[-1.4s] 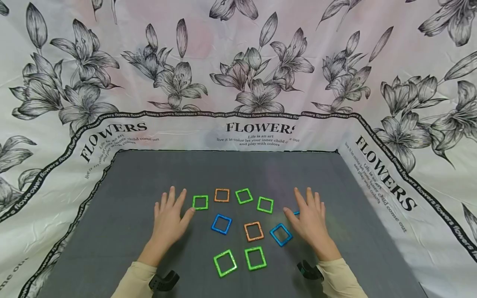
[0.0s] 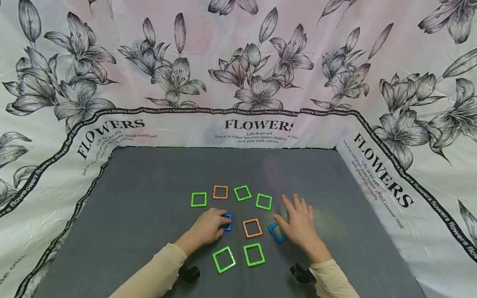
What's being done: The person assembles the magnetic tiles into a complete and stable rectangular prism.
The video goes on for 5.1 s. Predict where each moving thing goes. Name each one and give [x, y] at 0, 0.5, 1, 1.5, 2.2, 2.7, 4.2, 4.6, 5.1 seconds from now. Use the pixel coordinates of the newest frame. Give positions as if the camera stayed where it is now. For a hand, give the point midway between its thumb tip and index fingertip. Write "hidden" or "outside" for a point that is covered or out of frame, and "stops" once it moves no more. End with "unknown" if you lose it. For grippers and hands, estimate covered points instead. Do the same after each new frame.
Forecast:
orange square magnetic tile: [253, 228] [253, 228] [252, 228] [251, 226] [241, 223] stops
left hand: [231, 223] [231, 223] [231, 223] [231, 223] [231, 223] [232, 223] [232, 222] [231, 220] [213, 196]
right hand: [283, 204] [280, 204] [255, 226] [250, 228] [238, 225] stops

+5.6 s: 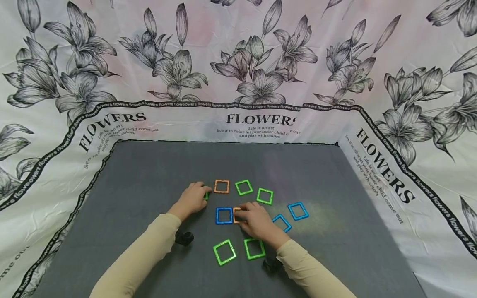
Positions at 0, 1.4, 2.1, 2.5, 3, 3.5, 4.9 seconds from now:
green square magnetic tile: [204, 195] [201, 195] [214, 203] [215, 206] [214, 209] stops
left hand: [212, 194] [208, 193] [225, 202] [224, 206] [223, 210] stops

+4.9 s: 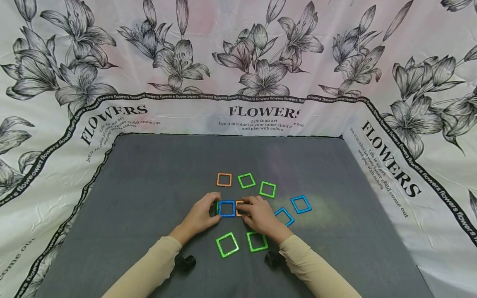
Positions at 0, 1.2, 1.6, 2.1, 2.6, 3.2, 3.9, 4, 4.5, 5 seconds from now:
left hand: [225, 208] [222, 196] [224, 200] [224, 204] [223, 198] stops
right hand: [242, 210] [242, 210] [243, 209] [242, 210] [242, 210] [242, 209] [242, 209] [242, 210] [240, 201] [228, 182]

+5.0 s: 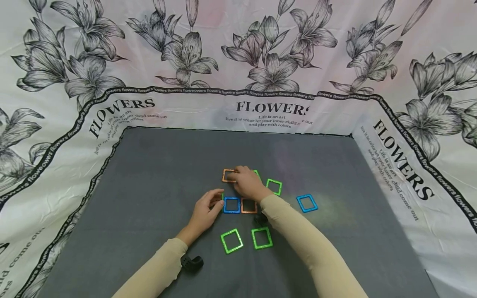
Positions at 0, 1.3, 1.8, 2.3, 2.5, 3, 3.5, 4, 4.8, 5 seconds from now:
orange square magnetic tile: [230, 175] [226, 179] [231, 181] [232, 188] [232, 189] [231, 191] stops
right hand: [234, 179] [227, 180] [233, 175] [233, 182] [233, 183] [232, 186] stops

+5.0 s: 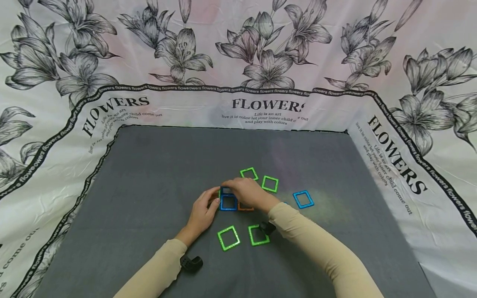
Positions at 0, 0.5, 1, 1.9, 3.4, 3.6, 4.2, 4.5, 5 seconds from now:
green square magnetic tile: [270, 184] [270, 184] [269, 183] [268, 182] [262, 179] [250, 180] [229, 190] stops
right hand: [229, 186] [235, 183] [258, 180] [268, 185] [261, 182] [251, 183] [230, 193] stops

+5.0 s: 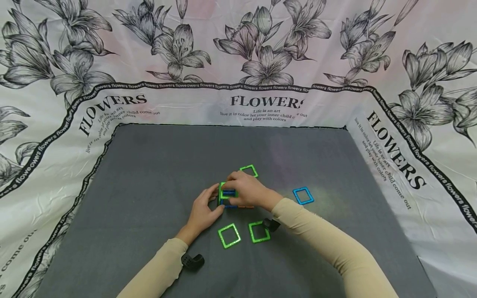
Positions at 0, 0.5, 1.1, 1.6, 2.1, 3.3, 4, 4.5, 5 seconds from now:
left hand: [225, 193] [225, 193] [231, 192] [240, 192] [238, 191] [238, 194] [238, 195] [227, 190] [224, 192]
right hand: [229, 193] [229, 190] [242, 187] stops

